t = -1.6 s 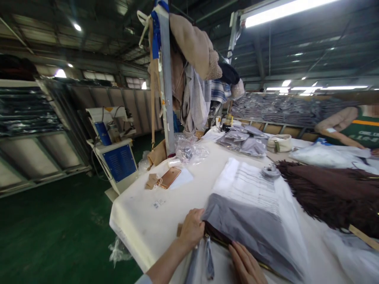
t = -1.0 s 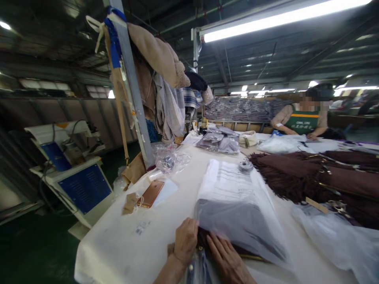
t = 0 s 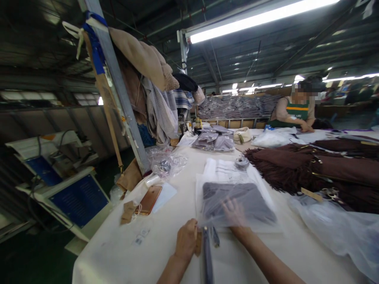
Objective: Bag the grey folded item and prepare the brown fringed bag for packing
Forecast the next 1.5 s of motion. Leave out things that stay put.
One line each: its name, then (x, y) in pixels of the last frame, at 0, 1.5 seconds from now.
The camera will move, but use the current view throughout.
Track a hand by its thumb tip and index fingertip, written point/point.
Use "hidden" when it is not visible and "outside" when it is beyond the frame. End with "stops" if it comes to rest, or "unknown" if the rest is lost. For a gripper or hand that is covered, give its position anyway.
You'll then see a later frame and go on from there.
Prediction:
right hand: (230, 211)/(220, 202) (228, 243)/(220, 228)

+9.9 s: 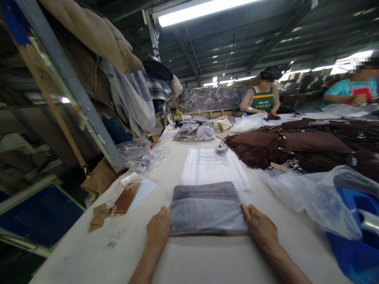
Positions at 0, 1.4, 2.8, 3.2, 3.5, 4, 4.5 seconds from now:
translucent plastic packing bag: (208, 211) hidden hidden hidden hidden (212, 238) (210, 239)

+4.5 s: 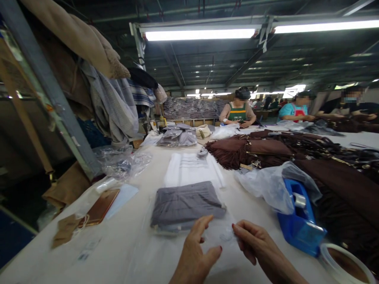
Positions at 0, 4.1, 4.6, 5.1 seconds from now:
translucent plastic packing bag: (191, 229) hidden (187, 217) (190, 226)

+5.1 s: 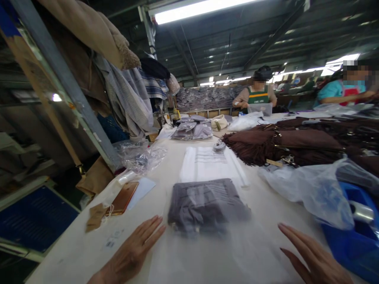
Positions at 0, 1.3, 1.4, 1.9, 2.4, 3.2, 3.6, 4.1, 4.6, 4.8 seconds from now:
translucent plastic packing bag: (210, 229) (208, 211) (208, 213) (202, 207) (204, 208) (205, 213) stops
strip of clear tape: hidden hidden hidden outside hidden hidden (227, 202) (227, 201) (210, 210) (208, 215)
left hand: (148, 239)/(169, 230) (211, 216)/(215, 201) (210, 216)/(214, 201) (205, 214)/(212, 203) (206, 214)/(212, 203) (211, 216)/(213, 200) (212, 218)/(213, 200) (214, 218)/(213, 200) (213, 215)/(212, 200) (212, 214)/(212, 200)
right hand: (283, 250)/(274, 226) (249, 213)/(252, 220) (254, 214)/(255, 220) outside unknown

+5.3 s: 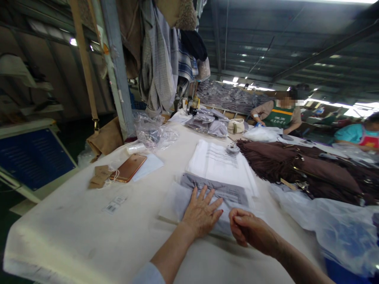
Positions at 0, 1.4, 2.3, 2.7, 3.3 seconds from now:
strip of clear tape: (229, 216) (223, 216) (227, 208) (238, 214) (231, 205)
right hand: (235, 218)/(234, 222) (222, 215)/(229, 226) (229, 208)/(235, 209) (242, 217)/(248, 224) (232, 208)/(238, 208)

